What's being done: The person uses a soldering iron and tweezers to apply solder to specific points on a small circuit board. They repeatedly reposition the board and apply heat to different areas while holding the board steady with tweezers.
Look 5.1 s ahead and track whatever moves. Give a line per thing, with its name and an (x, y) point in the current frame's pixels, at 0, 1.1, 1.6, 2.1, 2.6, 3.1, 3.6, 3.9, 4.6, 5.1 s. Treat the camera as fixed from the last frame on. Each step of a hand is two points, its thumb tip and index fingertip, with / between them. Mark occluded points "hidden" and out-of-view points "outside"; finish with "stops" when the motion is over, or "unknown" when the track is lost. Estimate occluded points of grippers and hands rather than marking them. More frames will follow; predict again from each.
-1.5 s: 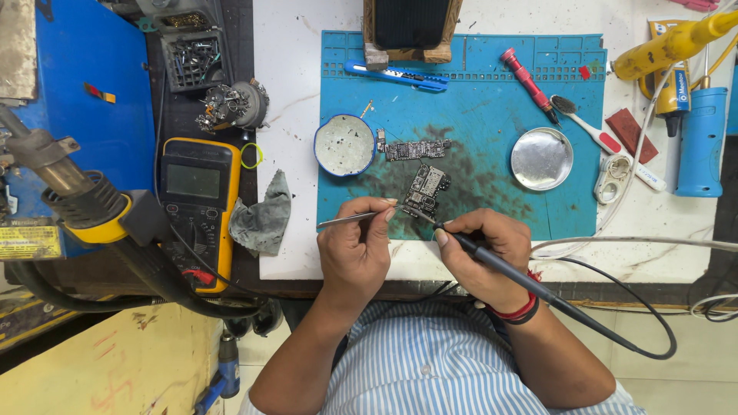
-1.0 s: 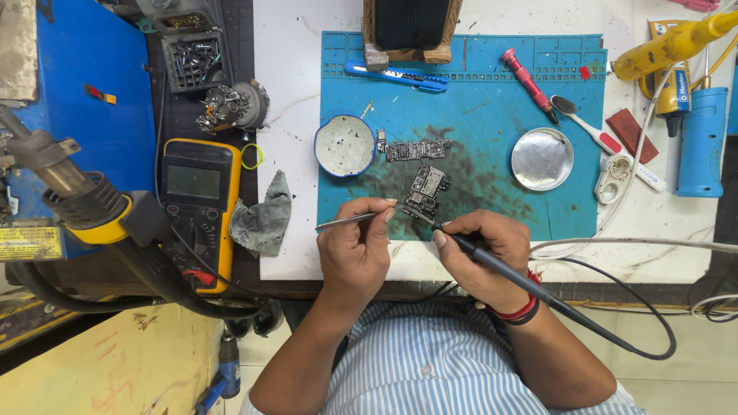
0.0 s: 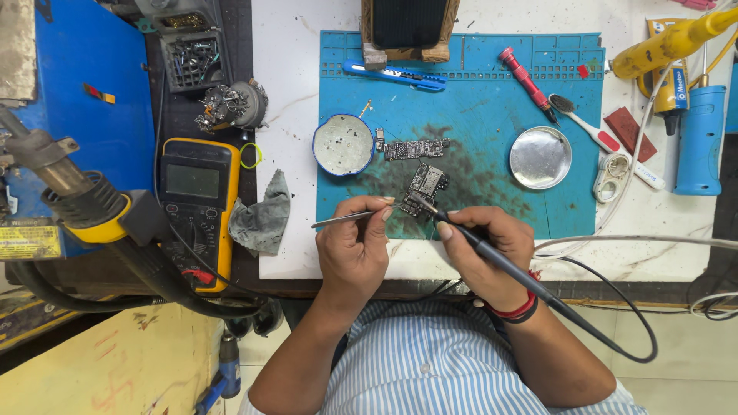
black soldering iron: (494, 256) (454, 234) (452, 242) (443, 246) (506, 254) (500, 260) stops
small circuit board with metal shield: (422, 190) (419, 191) (415, 196) (410, 215) stops
right hand: (445, 226)/(453, 213) (428, 220)/(445, 180) (417, 226)/(442, 183) (409, 237)/(430, 201) (455, 225)/(462, 214) (445, 230)/(454, 226) stops

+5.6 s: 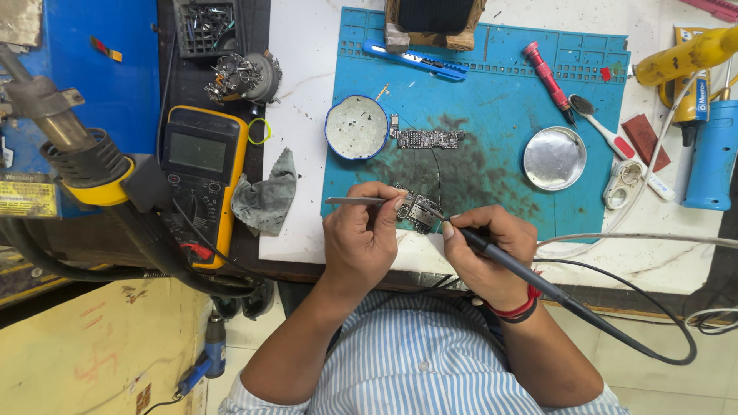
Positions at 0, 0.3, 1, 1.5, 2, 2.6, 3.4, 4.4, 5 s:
black soldering iron: (504, 258) (504, 258) (503, 259) (504, 259) (464, 248) (451, 215) (456, 222) (507, 248) (495, 244)
metal tweezers: (364, 201) (364, 200) (364, 200) (363, 200) (362, 194) (359, 188) (316, 154) (353, 198) (350, 194)
small circuit board with metal shield: (420, 210) (419, 210) (419, 210) (418, 210) (417, 207) (416, 194) stops
left hand: (399, 197)/(392, 193) (399, 197)/(392, 192) (399, 197)/(392, 192) (398, 196)/(391, 191) (396, 191)/(389, 186) (393, 185)/(386, 180) (348, 141)/(342, 138) (389, 189)/(381, 186) (387, 185)/(378, 183)
right hand: (448, 225)/(458, 221) (448, 225)/(457, 222) (447, 225)/(457, 221) (448, 224)/(458, 220) (427, 226)/(441, 195) (439, 190)/(443, 159) (426, 199)/(446, 164) (456, 215)/(467, 208) (443, 213)/(453, 208)

